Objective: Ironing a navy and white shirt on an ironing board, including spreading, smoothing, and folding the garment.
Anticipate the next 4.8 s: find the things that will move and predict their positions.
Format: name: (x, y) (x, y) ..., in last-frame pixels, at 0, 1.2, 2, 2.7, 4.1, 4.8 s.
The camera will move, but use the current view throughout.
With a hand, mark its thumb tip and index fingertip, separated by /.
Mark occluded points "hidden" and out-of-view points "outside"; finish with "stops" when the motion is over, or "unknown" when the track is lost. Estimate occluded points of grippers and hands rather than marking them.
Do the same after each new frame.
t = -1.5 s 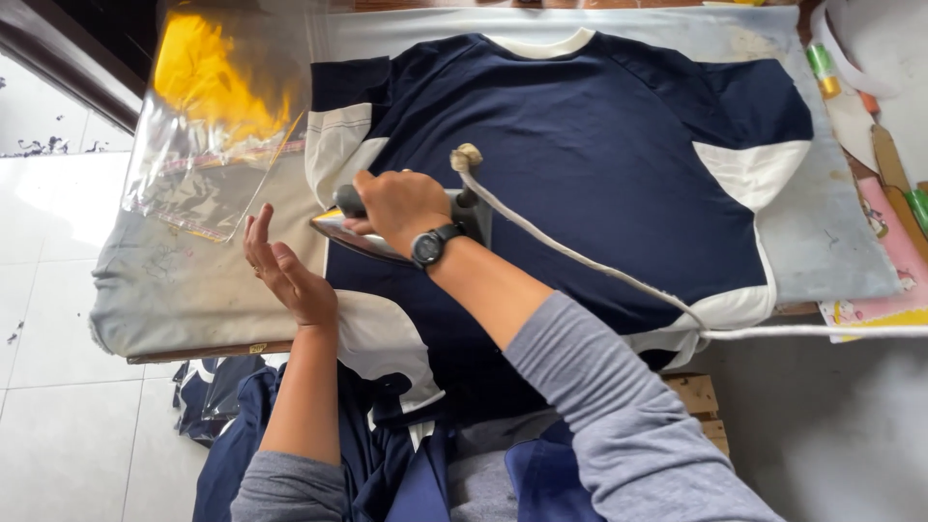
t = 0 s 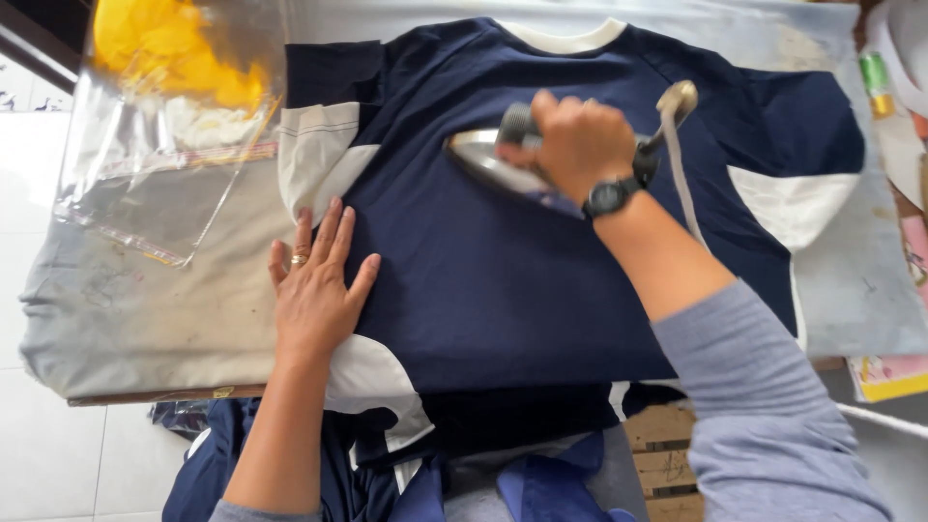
grey electric iron: (544, 168) (514, 255) (686, 247) (634, 309) (889, 272) (918, 280)
navy and white shirt: (544, 232) (544, 232) (544, 232) (544, 232) (544, 232) (551, 286)
left hand: (374, 258)/(349, 210) (365, 251)/(339, 211) (366, 250)/(336, 209) (310, 245)/(296, 205) (325, 269)/(311, 248) (331, 211)/(325, 213)
right hand: (498, 154)/(555, 122) (470, 253)/(504, 215) (639, 210)/(698, 200) (587, 304)/(636, 265) (891, 215)/outside (753, 292)/(761, 272)

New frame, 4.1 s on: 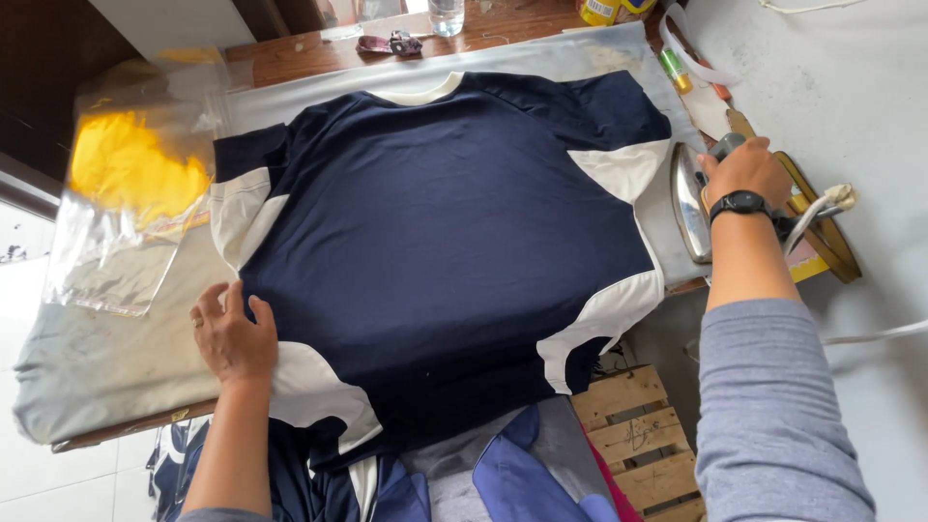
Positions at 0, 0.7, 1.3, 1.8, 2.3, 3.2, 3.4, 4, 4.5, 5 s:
grey electric iron: (721, 200) (725, 195) (725, 195) (725, 195) (725, 195) (725, 195) (725, 195) (716, 192) (488, 212) (425, 203)
navy and white shirt: (442, 246) (431, 263) (306, 317) (365, 301) (364, 300) (375, 297) (375, 299) (368, 295) (372, 300) (371, 292)
left hand: (253, 298)/(239, 283) (227, 235)/(225, 239) (40, 378)/(11, 376) (319, 275)/(298, 275) (298, 217)/(287, 222) (295, 191)/(306, 188) (301, 188)/(308, 187) (316, 182)/(318, 173) (314, 175)/(309, 183) (316, 171)/(309, 183)
right hand: (703, 155)/(750, 164) (619, 243)/(619, 225) (493, 313)/(487, 300) (542, 193)/(553, 190) (553, 208)/(572, 203) (561, 148)/(553, 144) (549, 161)/(551, 136) (711, 148)/(757, 153) (457, 210)/(497, 181) (391, 204)/(430, 185)

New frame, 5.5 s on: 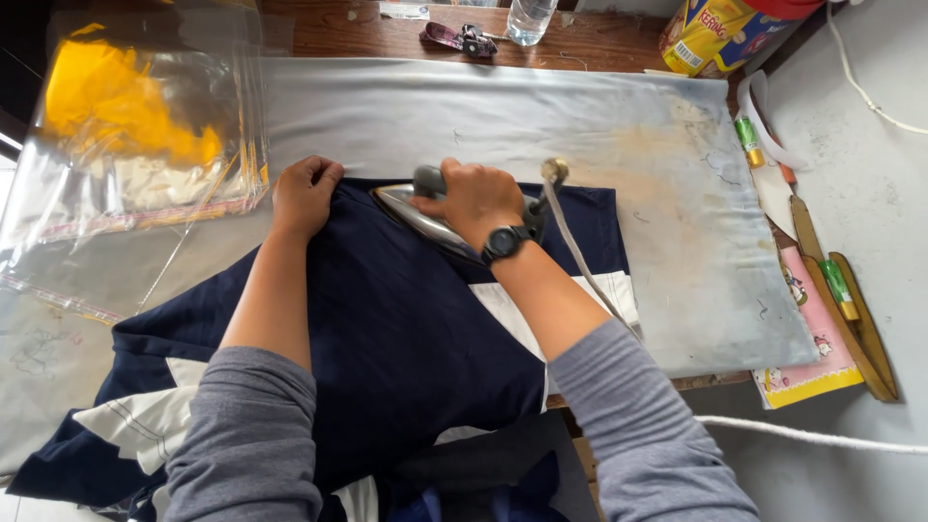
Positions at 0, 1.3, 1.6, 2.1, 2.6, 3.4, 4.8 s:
grey electric iron: (457, 218) (553, 307) (463, 230) (481, 254) (661, 312) (428, 227) (444, 223)
left hand: (338, 165)/(337, 173) (372, 247)/(344, 211) (374, 249)/(345, 212) (371, 247)/(343, 211) (370, 245)/(342, 209) (347, 248)/(320, 210) (348, 247)/(322, 211)
right hand: (409, 207)/(451, 187) (508, 274)/(555, 259) (423, 216)/(467, 197) (443, 223)/(485, 213) (622, 264)/(678, 273) (395, 184)/(440, 169) (421, 186)/(466, 175)

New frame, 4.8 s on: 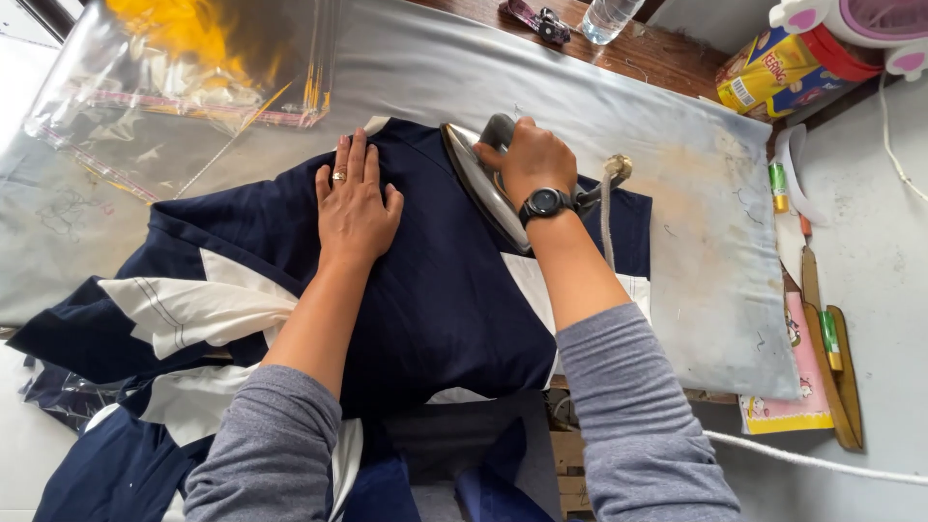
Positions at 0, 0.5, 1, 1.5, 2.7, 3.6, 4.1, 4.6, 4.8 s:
grey electric iron: (500, 186) (526, 211) (537, 222) (510, 190) (762, 317) stops
navy and white shirt: (413, 276) (413, 276) (413, 276) (413, 276) (413, 276) (480, 437) (557, 340) (553, 351) (539, 340)
left hand: (390, 192)/(373, 151) (438, 222)/(452, 192) (440, 218)/(447, 196) (435, 217)/(444, 194) (173, 302)/(129, 268) (62, 236)/(23, 197) (425, 34)/(456, 26) (434, 250)/(416, 222) (459, 303)/(433, 272)
right hand: (475, 150)/(520, 150) (497, 175)/(544, 178) (499, 200)/(547, 190) (487, 148)/(532, 145) (664, 240)/(702, 228) unknown

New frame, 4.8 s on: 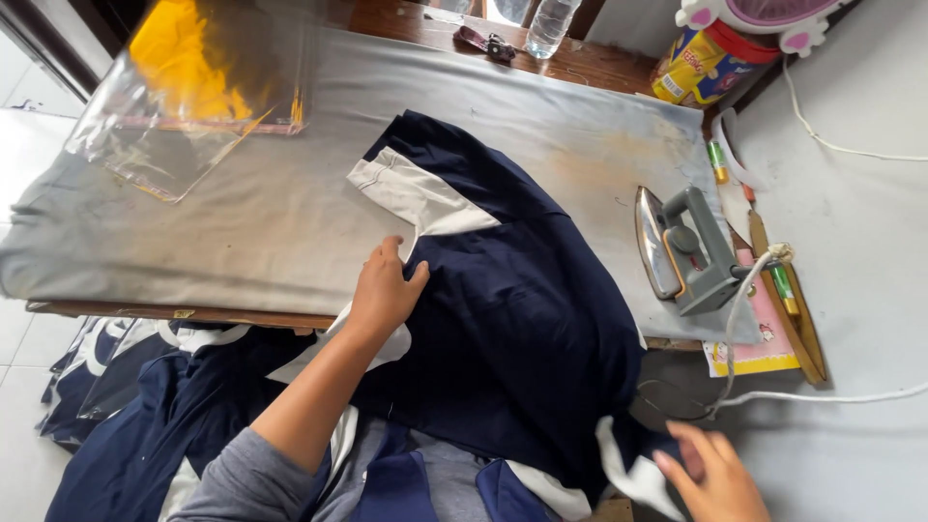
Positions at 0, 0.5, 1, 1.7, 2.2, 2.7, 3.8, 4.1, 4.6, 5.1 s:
grey electric iron: (684, 249) (684, 249) (684, 249) (684, 249) (684, 249) (683, 242) (458, 208) (445, 158) (425, 179) (502, 249)
navy and white shirt: (500, 297) (483, 305) (488, 305) (473, 307) (482, 282) (474, 292) (469, 300) stops
left hand: (422, 263)/(400, 243) (361, 301)/(359, 287) (348, 207)/(336, 206) (410, 156)/(388, 146) (390, 128)/(397, 117) (400, 151)/(406, 124) (350, 200)/(340, 173) (345, 206)/(321, 172) (342, 212)/(319, 175) (333, 210)/(321, 178)
right hand: (666, 458)/(673, 426) (597, 348)/(620, 356) (630, 351)/(648, 351) (619, 320)/(620, 309) (621, 265)/(625, 253) (646, 238)/(671, 226) (428, 202)/(471, 190) (410, 141)/(451, 141) (382, 155)/(431, 158) (473, 236)/(517, 227)

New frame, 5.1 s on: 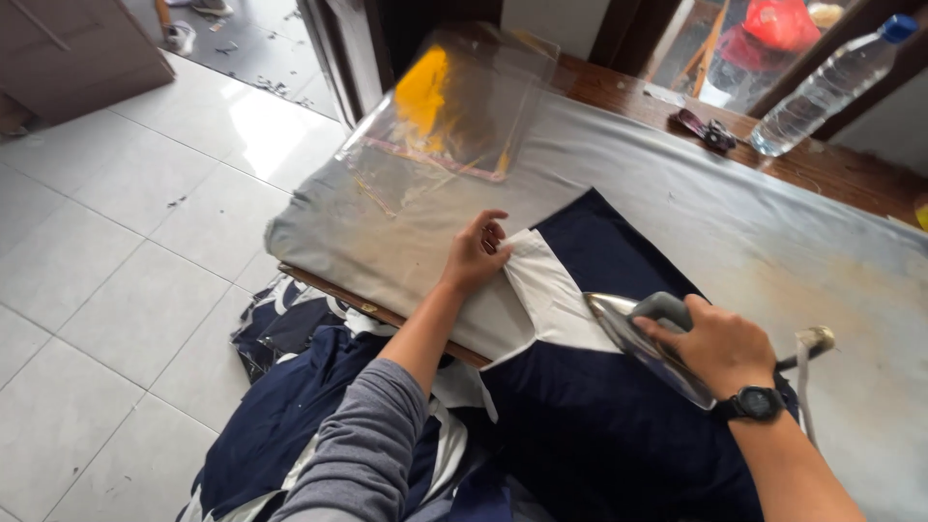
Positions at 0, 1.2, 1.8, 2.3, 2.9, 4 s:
grey electric iron: (674, 348) (556, 288) (687, 342) (684, 318) (625, 227) outside
left hand: (507, 250)/(507, 220) (457, 214)/(442, 197) (451, 211)/(438, 197) (460, 212)/(447, 197) (465, 213)/(457, 199) (512, 371)/(507, 344)
right hand: (642, 321)/(694, 326) (523, 264)/(566, 262) (644, 334)/(686, 309) (639, 306)/(681, 290) (591, 204)/(624, 206) (853, 353)/outside

